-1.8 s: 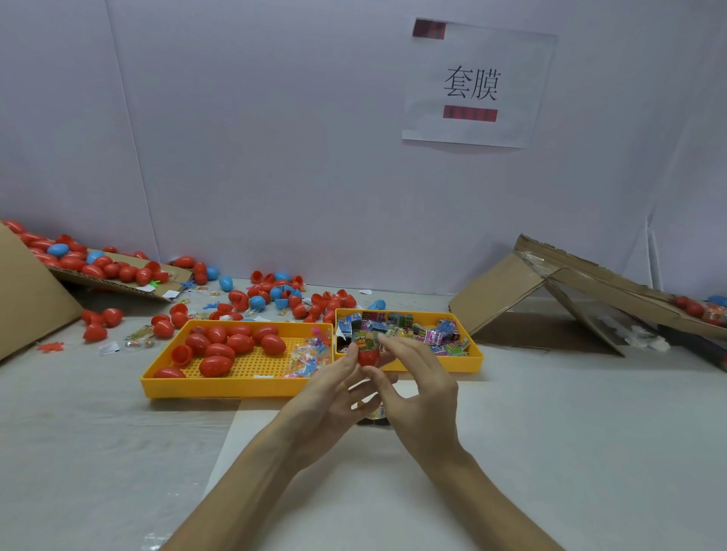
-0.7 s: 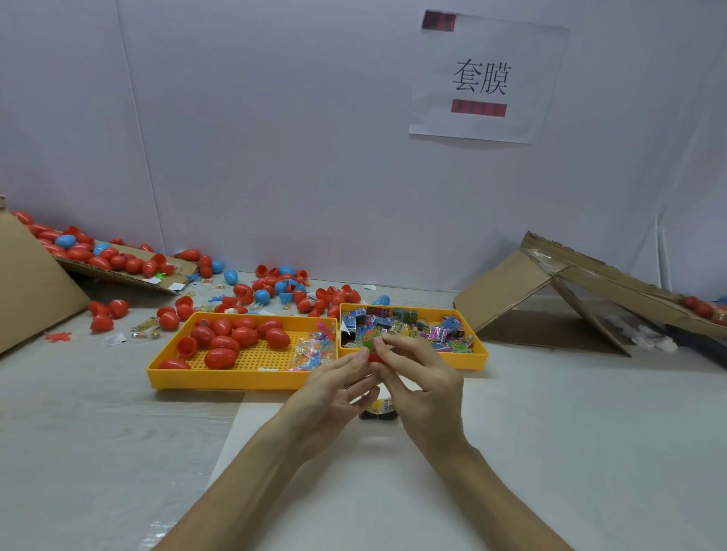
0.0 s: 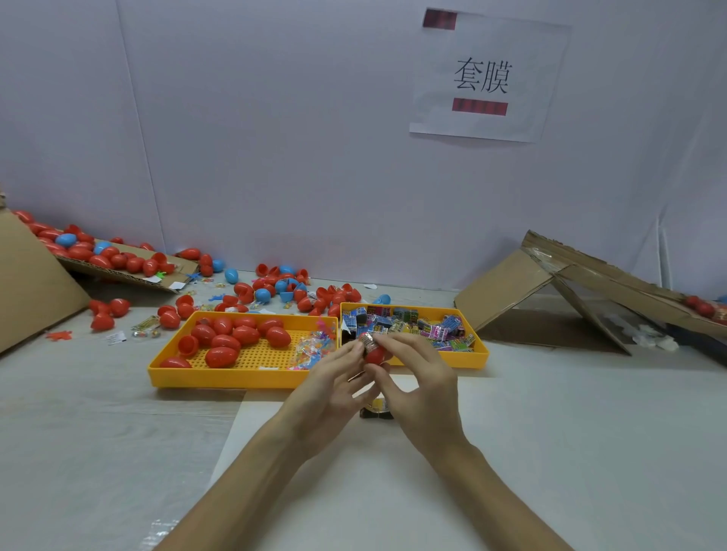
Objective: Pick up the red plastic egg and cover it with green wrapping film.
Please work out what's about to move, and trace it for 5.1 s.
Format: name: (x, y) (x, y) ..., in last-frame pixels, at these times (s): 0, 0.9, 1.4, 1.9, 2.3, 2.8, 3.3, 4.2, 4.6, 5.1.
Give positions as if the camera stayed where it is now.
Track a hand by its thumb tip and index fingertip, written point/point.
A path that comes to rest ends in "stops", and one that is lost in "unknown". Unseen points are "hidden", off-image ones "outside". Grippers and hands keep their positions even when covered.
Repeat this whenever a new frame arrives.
red plastic egg: (374, 353) (367, 360) (366, 362) (366, 362) (368, 358) (363, 364) (369, 368) (374, 359) stops
green wrapping film: (368, 343) (361, 352) (362, 354) (362, 353) (364, 350) (363, 356) (369, 360) (374, 348) stops
left hand: (371, 342)/(387, 335) (359, 337)/(380, 341) (360, 342)/(379, 345) (360, 342)/(377, 347) (358, 336)/(382, 334) (360, 339)/(378, 340) (368, 342)/(386, 343) (386, 362)/(385, 323) (378, 355)/(372, 325) (386, 359)/(379, 325)
right hand: (372, 364)/(379, 331) (368, 370)/(370, 337) (369, 371)/(373, 348) (369, 371)/(374, 349) (367, 371)/(376, 338) (380, 359)/(377, 344) (385, 364)/(385, 367) (391, 358)/(391, 361) (386, 353)/(386, 344) (387, 359)/(390, 362)

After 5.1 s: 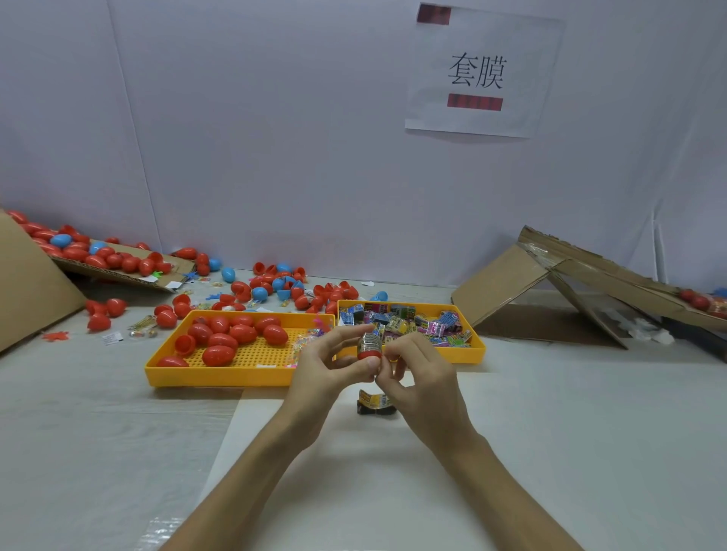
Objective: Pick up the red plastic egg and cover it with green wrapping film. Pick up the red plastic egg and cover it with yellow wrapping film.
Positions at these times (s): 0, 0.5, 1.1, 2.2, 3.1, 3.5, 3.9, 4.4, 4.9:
red plastic egg: (369, 351) (374, 355) (362, 349) (370, 350) (366, 351) (368, 351) (415, 312) hidden hidden
green wrapping film: (369, 343) (374, 347) (364, 342) (372, 340) (369, 341) (370, 342) (420, 317) hidden hidden
left hand: (383, 355)/(375, 321) (385, 359)/(379, 329) (366, 348)/(365, 326) (369, 343)/(370, 328) (372, 355)/(366, 331) (364, 341)/(361, 334) (370, 389)/(384, 362) (378, 404)/(387, 375) (379, 404)/(382, 371)
right hand: (383, 356)/(387, 358) (386, 356)/(391, 361) (399, 335)/(394, 335) (377, 352)/(381, 349) (382, 347)/(382, 348) (378, 350)/(378, 338) (420, 311)/(413, 315) (426, 312)/(424, 326) (374, 381)/(394, 389)

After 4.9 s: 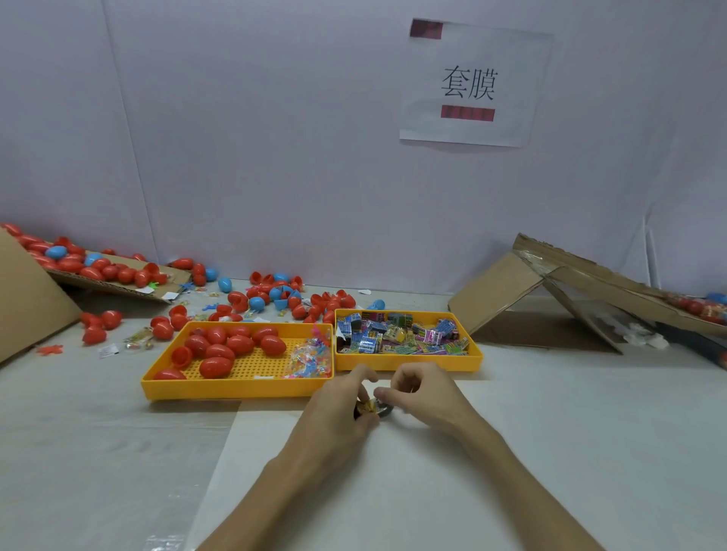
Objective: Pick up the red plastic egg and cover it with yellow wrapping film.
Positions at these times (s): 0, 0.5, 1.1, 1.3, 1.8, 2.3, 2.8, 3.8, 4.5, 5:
yellow wrapping film: hidden hidden (384, 396) (407, 377) (387, 386) (383, 383) (385, 395) (381, 384) (379, 377) (383, 364)
left hand: (377, 414)/(380, 380) (381, 413)/(381, 384) (378, 413)/(383, 382) (375, 411)/(381, 380) (383, 392)/(388, 397) (381, 383)/(383, 391) (380, 393)/(382, 394) (373, 386)/(371, 390) (370, 379)/(373, 371) (298, 338)/(292, 327)
right hand: (373, 391)/(393, 398) (374, 396)/(390, 402) (385, 386)/(393, 395) (412, 366)/(418, 373) (386, 375)/(391, 379) (383, 384)/(383, 383) (385, 379)/(384, 374) (386, 378)/(386, 383) (385, 378)/(374, 371) (394, 367)/(381, 363)

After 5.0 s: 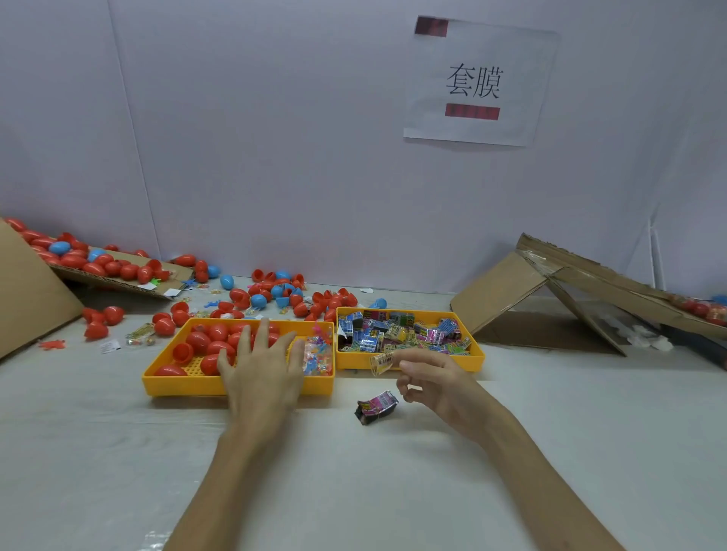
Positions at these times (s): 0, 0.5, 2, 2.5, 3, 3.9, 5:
yellow wrapping film: (384, 362) (387, 365) (379, 360) (383, 354) (383, 360) (388, 371) (386, 377)
red plastic egg: (274, 340) (283, 351) (359, 357) (359, 352) (361, 361) (371, 369) (370, 377)
left hand: (299, 336)/(293, 325) (281, 353)/(279, 333) (348, 347)/(354, 339) (358, 355)/(358, 334) (368, 365)/(363, 348) (376, 374)/(372, 359) (376, 381)/(374, 365)

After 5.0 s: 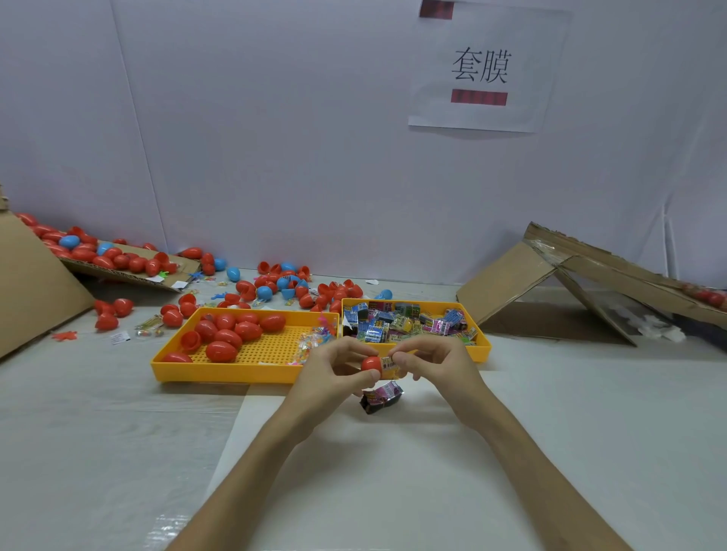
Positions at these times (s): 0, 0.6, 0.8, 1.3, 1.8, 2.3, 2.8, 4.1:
yellow wrapping film: (391, 367) (384, 364) (382, 356) (371, 340) stops
red plastic egg: (374, 366) (371, 366) (373, 358) (372, 352) (369, 349) (372, 348) stops
left hand: (381, 371)/(379, 355) (382, 368)/(380, 357) (378, 358)/(375, 349) (367, 343)/(374, 344) (364, 344)/(369, 340) (365, 345)/(372, 340) (365, 342)/(375, 339) (369, 338)/(397, 344)
right hand: (391, 354)/(388, 351) (384, 350)/(395, 340) (388, 344)/(405, 348) (370, 358)/(378, 340) (375, 355)/(376, 338) (381, 356)/(383, 338) (379, 356)/(383, 336) (383, 358)/(390, 334)

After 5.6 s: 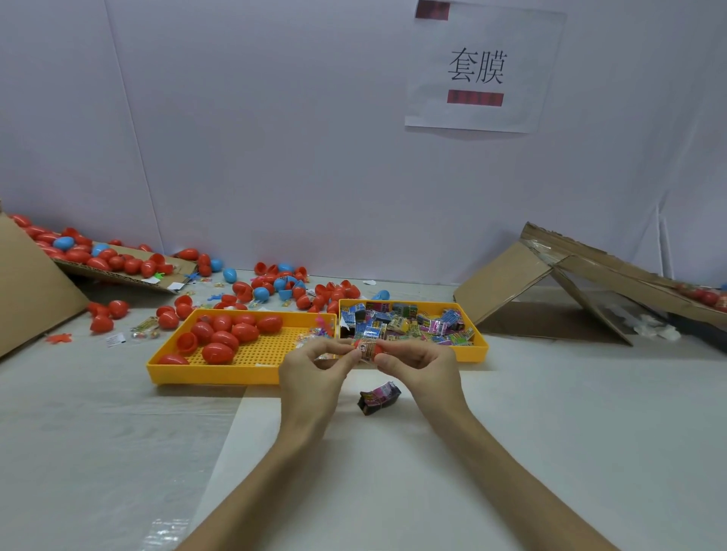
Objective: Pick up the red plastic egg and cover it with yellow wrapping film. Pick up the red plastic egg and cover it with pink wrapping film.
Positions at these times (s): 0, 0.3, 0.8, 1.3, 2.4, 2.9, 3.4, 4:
pink wrapping film: hidden hidden hidden hidden hidden (402, 371) (389, 375) (384, 361)
left hand: (361, 350)/(357, 347) (362, 348)/(360, 349) (355, 350)/(359, 354) (348, 349)/(355, 354) (386, 401)/(380, 375) (384, 400)/(379, 372) (387, 370)/(389, 372) (375, 357)/(376, 364)
right hand: (375, 356)/(376, 339) (376, 358)/(379, 332) (377, 363)/(381, 327) (374, 361)/(378, 328) (369, 389)/(392, 390) (403, 360)/(402, 366) (382, 369)/(380, 349) (388, 356)/(389, 359)

